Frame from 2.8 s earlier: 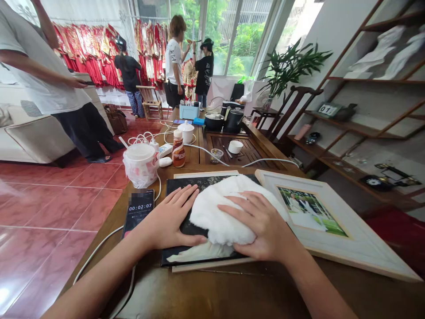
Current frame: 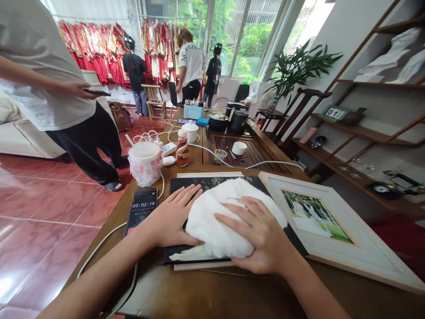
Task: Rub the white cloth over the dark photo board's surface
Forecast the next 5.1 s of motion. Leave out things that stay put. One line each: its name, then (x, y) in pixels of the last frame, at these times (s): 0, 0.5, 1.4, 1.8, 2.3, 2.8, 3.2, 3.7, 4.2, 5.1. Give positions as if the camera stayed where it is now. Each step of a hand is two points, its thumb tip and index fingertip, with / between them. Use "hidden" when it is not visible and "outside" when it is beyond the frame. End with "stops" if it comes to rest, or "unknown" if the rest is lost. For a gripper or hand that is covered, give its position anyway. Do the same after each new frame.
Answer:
white cloth: (230, 216) (231, 216) (247, 205) (231, 215) (228, 218) (238, 209) (251, 203) (240, 207) (236, 210) (244, 205)
right hand: (232, 247)/(217, 215) (231, 246)/(217, 215) (242, 228)/(233, 202) (232, 248)/(217, 217) (229, 252)/(214, 220) (235, 239)/(223, 210) (244, 226)/(234, 201) (236, 235)/(225, 207) (234, 240)/(222, 211) (238, 230)/(228, 204)

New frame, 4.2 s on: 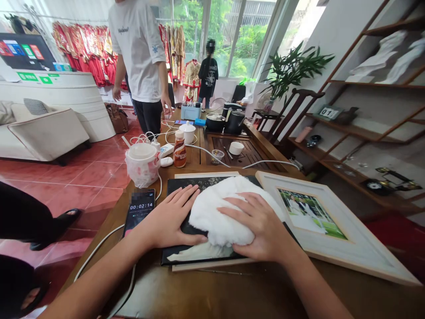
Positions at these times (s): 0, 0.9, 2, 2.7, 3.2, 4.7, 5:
white cloth: (233, 209) (241, 205) (245, 198) (248, 196) (246, 206) (238, 213) (242, 210)
right hand: (232, 240)/(219, 211) (235, 229)/(225, 204) (231, 213)/(228, 191) (233, 212)/(230, 190) (246, 232)/(232, 208) (243, 240)/(228, 216) (245, 236)/(233, 214)

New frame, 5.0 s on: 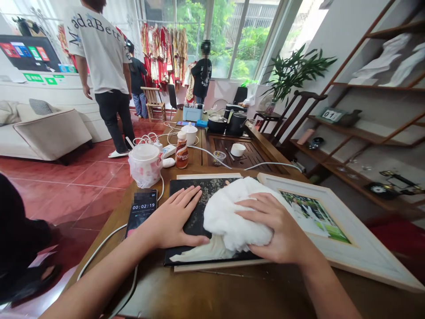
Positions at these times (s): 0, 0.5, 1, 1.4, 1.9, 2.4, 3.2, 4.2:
white cloth: (244, 212) (249, 204) (250, 203) (244, 206) (240, 207) (243, 205) (225, 220) (227, 220)
right hand: (248, 237)/(236, 216) (239, 225)/(232, 202) (242, 225)/(232, 201) (240, 230)/(226, 205) (239, 232)/(223, 206) (239, 229)/(227, 203) (228, 254)/(210, 220) (230, 251)/(213, 220)

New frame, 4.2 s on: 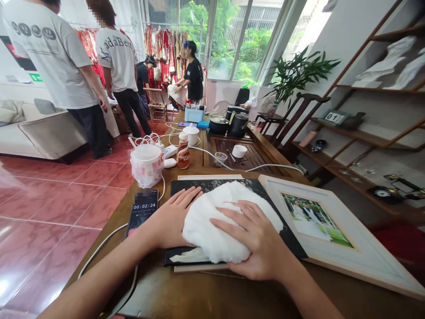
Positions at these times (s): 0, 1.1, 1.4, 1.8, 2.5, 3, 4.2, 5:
white cloth: (228, 221) (228, 221) (239, 211) stops
left hand: (206, 248)/(206, 197) (205, 243)/(206, 197) (209, 247)/(207, 196) (210, 246)/(207, 194) (210, 246)/(208, 194) (211, 246)/(208, 195) (210, 245)/(207, 196) (193, 194)/(187, 175)
right hand: (230, 252)/(213, 220) (231, 254)/(212, 222) (236, 240)/(222, 211) (239, 236)/(225, 209) (240, 236)/(227, 208) (239, 233)/(227, 206) (236, 238)/(223, 209) (238, 232)/(225, 206)

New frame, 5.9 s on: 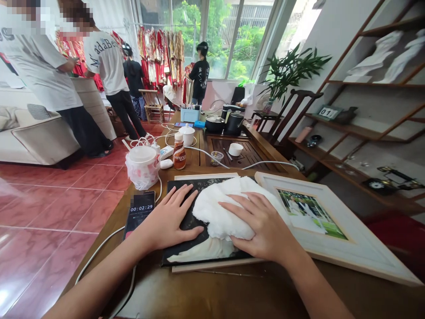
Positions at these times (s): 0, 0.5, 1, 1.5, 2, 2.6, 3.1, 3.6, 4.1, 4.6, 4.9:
white cloth: (236, 207) (237, 207) (234, 208) (240, 206) (241, 205) (241, 205) (242, 203) (239, 205) (238, 205) (236, 207) (227, 214)
right hand: (234, 232)/(221, 205) (231, 231)/(220, 203) (232, 235)/(218, 206) (236, 228)/(225, 201) (237, 227)/(225, 202) (236, 228)/(224, 202) (236, 227)/(225, 201) (234, 230)/(223, 202) (234, 230)/(222, 203) (233, 233)/(221, 205) (228, 244)/(212, 214)

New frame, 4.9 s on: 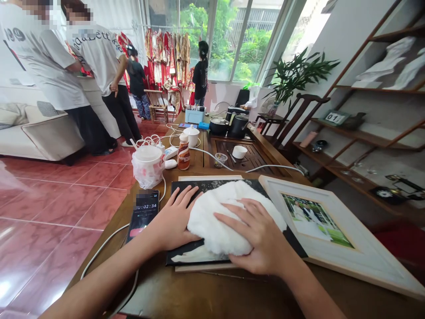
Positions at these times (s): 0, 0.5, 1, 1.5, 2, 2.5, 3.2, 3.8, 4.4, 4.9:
white cloth: (232, 216) (233, 215) (238, 212) (233, 214) (235, 214) (233, 216) (244, 208) (246, 207) (241, 208) (239, 210)
right hand: (231, 246)/(216, 215) (233, 242)/(218, 213) (237, 237)/(223, 209) (235, 243)/(219, 214) (234, 240)/(220, 212) (235, 246)/(218, 216) (240, 231)/(229, 204) (240, 231)/(228, 204) (238, 234)/(224, 207) (236, 237)/(224, 207)

